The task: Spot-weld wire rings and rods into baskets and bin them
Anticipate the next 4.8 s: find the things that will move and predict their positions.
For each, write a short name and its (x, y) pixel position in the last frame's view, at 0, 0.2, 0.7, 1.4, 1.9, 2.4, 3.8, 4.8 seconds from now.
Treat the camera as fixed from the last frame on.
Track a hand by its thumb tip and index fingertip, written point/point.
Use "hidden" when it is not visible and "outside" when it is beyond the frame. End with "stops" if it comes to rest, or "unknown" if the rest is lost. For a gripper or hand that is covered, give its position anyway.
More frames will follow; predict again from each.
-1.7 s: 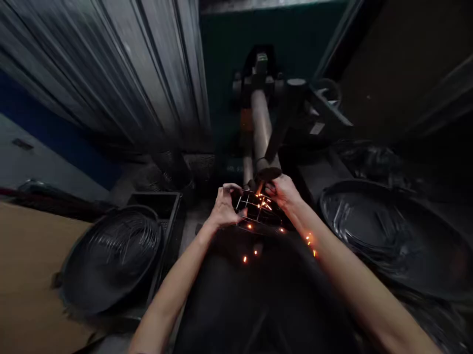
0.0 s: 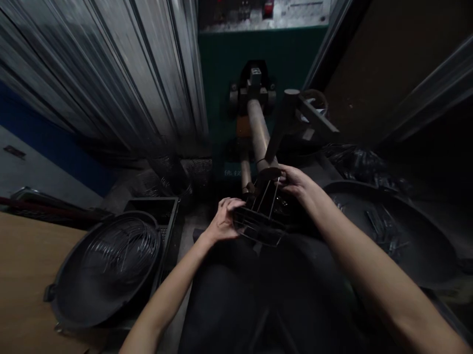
round wire basket: (262, 214) (260, 227) (284, 267) outside outside (275, 316) (270, 296) (263, 265)
left hand: (243, 231)/(241, 205) (250, 242)/(251, 216) (270, 239)/(267, 250) (253, 261)/(261, 247) (255, 242)/(261, 232) (247, 206)/(248, 202) (243, 197)/(243, 198) (220, 254)/(228, 257)
right hand: (272, 167)/(282, 174) (268, 203)/(271, 208) (335, 228)/(315, 204) (311, 273)/(293, 254) (295, 248)/(274, 228) (277, 211)/(263, 200) (268, 198)/(270, 201) (345, 243)/(327, 243)

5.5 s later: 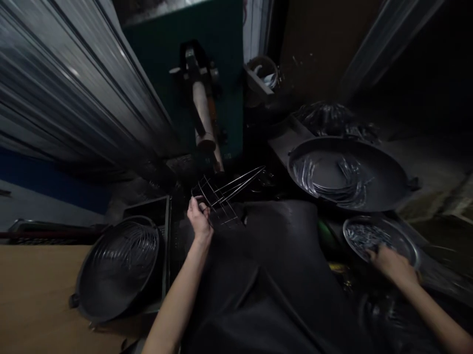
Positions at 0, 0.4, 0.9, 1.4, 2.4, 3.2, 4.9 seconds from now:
round wire basket: (220, 199) (213, 200) (203, 196) (201, 193) (201, 193) (202, 192) (215, 203)
short wire piece: hidden hidden (333, 213) (224, 179) (218, 177) (217, 172) hidden
left hand: (194, 195)/(203, 197) (190, 198)/(199, 201) (182, 197)/(191, 200) (177, 197)/(187, 200) (179, 190)/(190, 193) (176, 184)/(184, 186) (191, 199)/(198, 199)

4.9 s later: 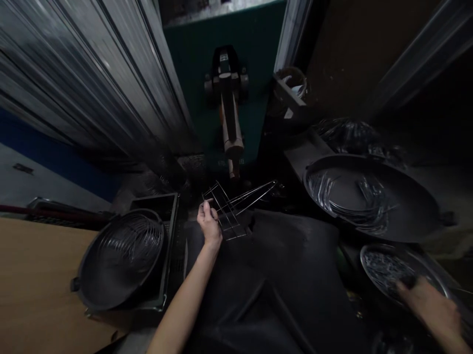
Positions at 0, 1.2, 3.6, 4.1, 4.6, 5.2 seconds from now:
round wire basket: (229, 208) (213, 201) hidden hidden hidden hidden
round wire basket: hidden hidden hidden hidden (147, 224) (203, 210)
short wire piece: (400, 284) (236, 184) hidden hidden hidden hidden
left hand: (206, 201)/(211, 202) (191, 193)/(200, 194) unknown
right hand: (392, 273)/(402, 284) (236, 187)/(243, 187) unknown

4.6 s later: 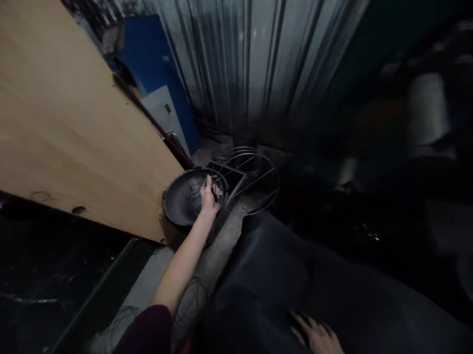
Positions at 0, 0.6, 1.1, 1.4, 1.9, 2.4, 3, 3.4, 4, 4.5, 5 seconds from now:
round wire basket: (245, 181) (301, 198) (350, 244) (340, 264) (350, 261) (382, 273) (360, 268) (375, 234) (369, 207) (362, 204) (355, 203)
curved wire handle: hidden hidden hidden hidden hidden outside (368, 231) (387, 195) (390, 171) (379, 182) (372, 190)
left hand: (207, 173)/(215, 177) (259, 176)/(264, 184) unknown
right hand: (302, 317)/(294, 307) (284, 239)/(283, 233) (373, 279)/(409, 251) outside/(470, 290) outside unknown

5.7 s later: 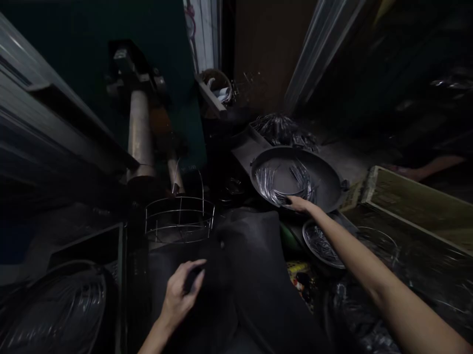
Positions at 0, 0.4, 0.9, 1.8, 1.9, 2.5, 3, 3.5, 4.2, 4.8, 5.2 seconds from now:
round wire basket: (179, 220) (179, 220) (179, 220) (185, 221) (184, 221) (178, 219) (178, 219) (180, 221) (185, 216) (224, 280) (220, 289)
curved wire handle: (192, 175) (192, 175) (192, 175) hidden hidden hidden hidden hidden hidden (210, 197) (199, 224)
curved wire handle: hidden hidden (278, 199) (183, 186) (183, 192) (179, 201) (178, 204) (184, 202) (197, 201) (209, 200) (194, 228)
left hand: (200, 273)/(202, 262) (239, 252)/(244, 241) (264, 239)/(273, 244) (163, 222)/(143, 195) (163, 221)/(140, 198) (158, 222)/(127, 204) (157, 221)/(126, 203) (157, 221)/(126, 199) (158, 223)/(129, 200) (173, 277)/(135, 240) (200, 264)/(204, 238)
right hand: (283, 204)/(281, 201) (288, 187)/(288, 187) (274, 137)/(299, 141) (171, 178)/(180, 181) (166, 181)/(176, 183) (159, 181)/(174, 182) (158, 183)/(175, 183) (164, 181)/(176, 181) unknown

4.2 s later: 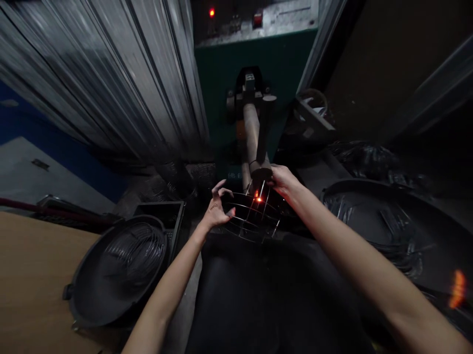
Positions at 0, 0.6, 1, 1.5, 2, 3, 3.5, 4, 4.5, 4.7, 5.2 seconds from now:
round wire basket: (254, 212) (293, 291) (277, 298) (276, 291) (275, 290) (270, 288) (272, 287) (273, 277) (262, 226) (260, 219) (258, 208)
curved wire handle: hidden (293, 208) (266, 228) (254, 221) (270, 218) (275, 230) (279, 226) (271, 225) hidden hidden hidden
curved wire handle: (283, 202) (303, 205) (269, 226) (267, 220) (282, 229) (301, 236) (290, 229) (279, 227) (275, 187) (271, 186) hidden
left hand: (235, 209)/(223, 181) (261, 257)/(242, 212) (285, 259)/(282, 239) (280, 243)/(283, 243) (259, 216)/(256, 206) (263, 217)/(266, 213) (259, 326)/(273, 292) (261, 290)/(259, 255) (253, 234)/(242, 209) (250, 226)/(239, 202) (248, 214)/(238, 186)

